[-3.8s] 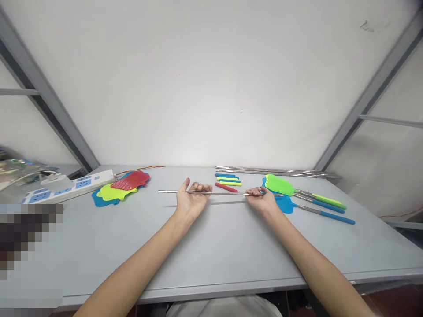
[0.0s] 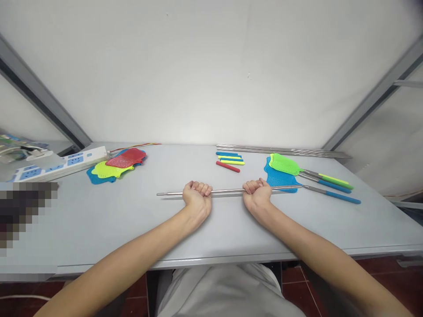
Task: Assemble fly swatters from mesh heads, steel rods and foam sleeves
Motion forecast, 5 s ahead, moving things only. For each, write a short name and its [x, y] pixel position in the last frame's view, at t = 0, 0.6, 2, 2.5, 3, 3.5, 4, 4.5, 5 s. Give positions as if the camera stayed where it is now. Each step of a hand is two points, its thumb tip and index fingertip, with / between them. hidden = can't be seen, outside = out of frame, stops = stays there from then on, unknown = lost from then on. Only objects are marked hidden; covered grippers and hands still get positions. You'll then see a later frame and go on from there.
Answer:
steel rod: [229, 191] [243, 175] [246, 181] [244, 183] [243, 184] [244, 184] [244, 176] [241, 176] [245, 182]
right hand: [262, 173]/[256, 170] [273, 163]/[276, 173] [271, 164]/[271, 176] [270, 166]/[270, 179] [273, 165]/[270, 178] [268, 167]/[268, 180] [273, 159]/[273, 172] [267, 162]/[261, 164] [259, 166]/[255, 173]

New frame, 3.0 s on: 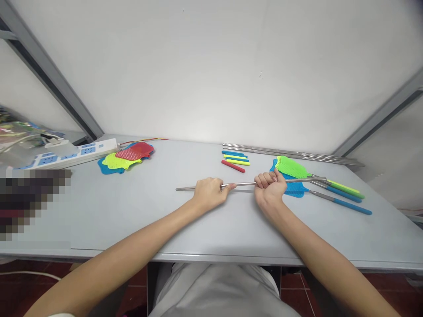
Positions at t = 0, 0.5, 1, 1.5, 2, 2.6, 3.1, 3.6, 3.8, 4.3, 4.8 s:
steel rod: [248, 184] [248, 184] [249, 177] [246, 176] [250, 183] [250, 185] [257, 188] [256, 181] [258, 180] [253, 181] [248, 182]
left hand: [236, 184]/[219, 196] [232, 186]/[222, 195] [238, 179]/[225, 187] [231, 174]/[211, 182] [236, 182]/[216, 191] [238, 184]/[218, 195] [238, 187]/[223, 199] [242, 186]/[222, 194] stops
right hand: [280, 167]/[275, 181] [274, 170]/[274, 183] [280, 161]/[279, 174] [274, 164]/[267, 165] [264, 167]/[260, 174] [259, 171]/[261, 184] [263, 172]/[263, 186] [262, 166]/[263, 179] [261, 165]/[264, 177] [260, 167]/[264, 177] [273, 167]/[265, 165]

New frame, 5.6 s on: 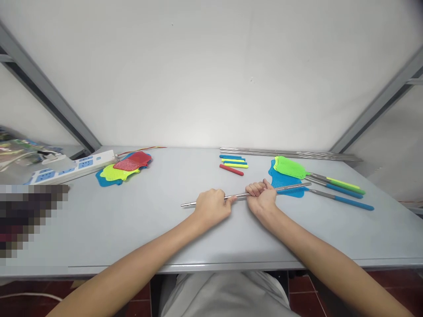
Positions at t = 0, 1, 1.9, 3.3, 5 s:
steel rod: [246, 195] [248, 189] [253, 190] [257, 187] [317, 180]
left hand: [235, 197]/[222, 206] [238, 190]/[224, 199] [239, 192]/[221, 204] [240, 191]/[226, 198] [283, 188]/[268, 203]
right hand: [265, 175]/[257, 174] [266, 170]/[260, 171] [271, 172]/[264, 171] [268, 171]/[261, 170] [191, 200]/[192, 223]

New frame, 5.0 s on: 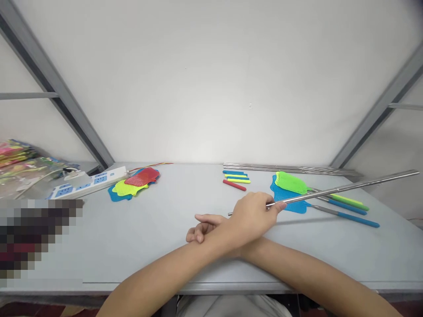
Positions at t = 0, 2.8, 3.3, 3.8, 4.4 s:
steel rod: [314, 195] hidden [260, 170] [244, 178] [252, 180]

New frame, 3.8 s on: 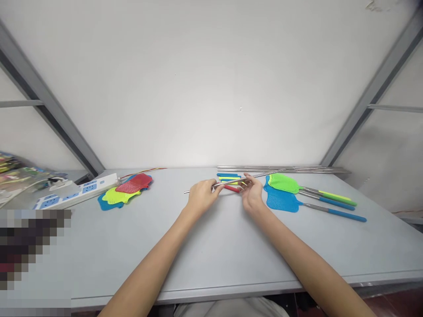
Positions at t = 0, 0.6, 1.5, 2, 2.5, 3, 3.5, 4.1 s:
steel rod: [237, 180] [245, 182] [250, 197] [249, 197] [254, 188] [265, 184] [270, 183] [272, 184]
left hand: [223, 186]/[217, 191] [227, 202]/[226, 202] [246, 207]/[243, 219] [244, 206]/[241, 217] [245, 202]/[248, 215] [243, 200]/[249, 215] [247, 203]/[248, 216] [247, 206]/[248, 215]
right hand: [249, 173]/[244, 172] [257, 167]/[250, 166] [262, 171]/[256, 171] [257, 171]/[253, 173] [264, 165]/[260, 168] [278, 161]/[272, 161] [286, 161]/[279, 159] unknown

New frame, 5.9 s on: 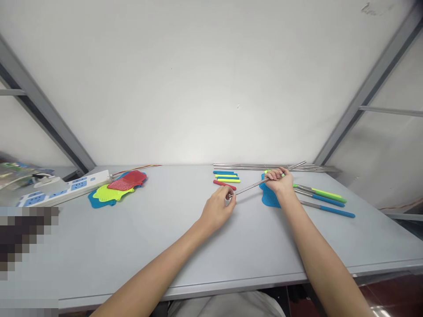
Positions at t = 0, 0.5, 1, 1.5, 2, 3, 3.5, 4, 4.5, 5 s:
steel rod: [265, 181] [265, 180] [264, 181] [265, 181] [266, 180] [270, 176] [271, 173] [267, 177] stops
left hand: [234, 196]/[236, 199] [234, 197]/[234, 201] [235, 196]/[230, 208] [233, 198]/[229, 210] [230, 196]/[226, 209] [235, 199]/[235, 207] [236, 199]/[237, 207] [231, 193]/[234, 207] [235, 197]/[237, 211] [239, 203]/[240, 213]

